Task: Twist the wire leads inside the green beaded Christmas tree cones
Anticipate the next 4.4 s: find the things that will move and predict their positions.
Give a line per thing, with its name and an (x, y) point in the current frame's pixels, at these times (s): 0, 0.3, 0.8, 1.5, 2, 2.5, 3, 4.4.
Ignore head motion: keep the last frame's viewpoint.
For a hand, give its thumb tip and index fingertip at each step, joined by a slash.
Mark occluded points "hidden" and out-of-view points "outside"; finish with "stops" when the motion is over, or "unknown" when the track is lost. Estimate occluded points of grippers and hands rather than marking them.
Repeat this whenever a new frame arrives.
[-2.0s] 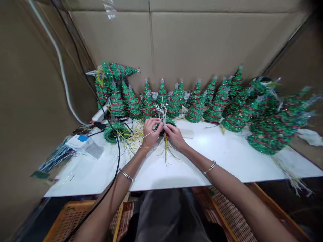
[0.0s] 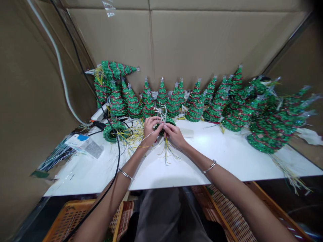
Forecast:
green beaded Christmas tree cone with wire leads: (165, 126) (165, 126) (164, 126) (165, 126) (166, 125) (172, 124) stops
left hand: (163, 124)/(163, 124) (162, 123)/(161, 125) (163, 124)/(164, 123) (162, 123)/(161, 124) (156, 120)/(157, 126) (130, 110)/(140, 127) (152, 117)/(153, 116) (153, 114)/(154, 114)
right hand: (164, 126)/(161, 129) (164, 126)/(160, 128) (164, 126)/(161, 128) (164, 126)/(160, 128) (162, 127)/(161, 131) (173, 123)/(171, 127) (172, 123)/(169, 127) (169, 126)/(168, 132)

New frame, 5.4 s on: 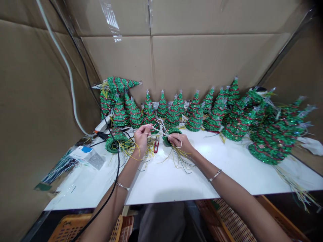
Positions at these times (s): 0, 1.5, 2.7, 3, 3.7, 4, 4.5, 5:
left hand: (151, 125)/(152, 127) (149, 124)/(150, 124) (147, 122)/(144, 124) (137, 120)/(136, 123) (153, 125)/(152, 125) (153, 125)/(153, 126) (160, 132)/(159, 130) (152, 124)/(151, 126)

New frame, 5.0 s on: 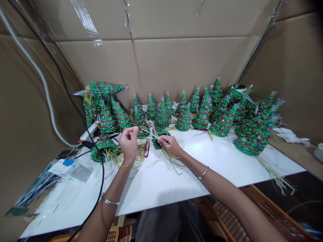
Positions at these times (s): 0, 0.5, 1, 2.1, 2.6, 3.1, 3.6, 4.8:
left hand: (138, 129)/(138, 131) (156, 136)/(156, 134) (141, 128)/(141, 129) (143, 120)/(142, 120) (143, 119)/(142, 118) (148, 122)/(147, 122) (127, 115)/(125, 119) (147, 128)/(146, 130)

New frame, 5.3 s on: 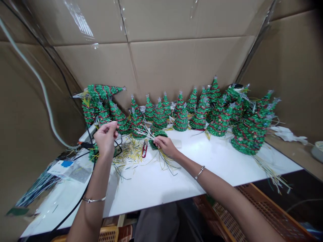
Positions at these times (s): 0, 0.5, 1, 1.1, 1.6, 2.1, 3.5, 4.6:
left hand: (116, 123)/(117, 124) (153, 140)/(153, 139) (152, 133)/(154, 133) (147, 131)/(151, 131) (152, 136)/(154, 137) (151, 136)/(152, 137) (143, 131)/(147, 128) (142, 131)/(145, 126)
right hand: (156, 139)/(154, 145) (156, 139)/(155, 144) (157, 137)/(156, 141) (156, 137)/(155, 140) (154, 140)/(153, 144) (153, 140)/(154, 140) (152, 143)/(149, 148) (152, 144)/(150, 149)

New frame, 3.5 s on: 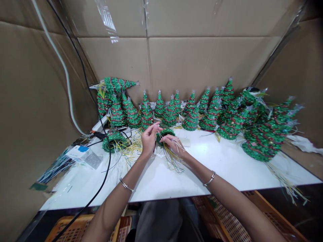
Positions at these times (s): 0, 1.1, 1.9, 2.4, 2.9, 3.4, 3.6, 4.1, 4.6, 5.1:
left hand: (157, 125)/(160, 123) (156, 125)/(158, 121) (156, 125)/(158, 123) (161, 128)/(163, 129) (162, 129)/(163, 126) (160, 128)/(161, 126) stops

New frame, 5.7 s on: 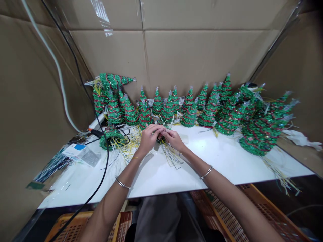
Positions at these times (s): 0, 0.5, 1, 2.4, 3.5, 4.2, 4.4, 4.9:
left hand: (163, 129)/(166, 129) (161, 128)/(165, 129) (159, 127)/(163, 128) (155, 123)/(158, 124) (160, 124)/(162, 126) (157, 123)/(160, 124) stops
right hand: (162, 131)/(161, 138) (163, 130)/(161, 136) (165, 128)/(160, 130) (161, 134)/(156, 128) (161, 131)/(159, 133) (162, 132)/(158, 127) stops

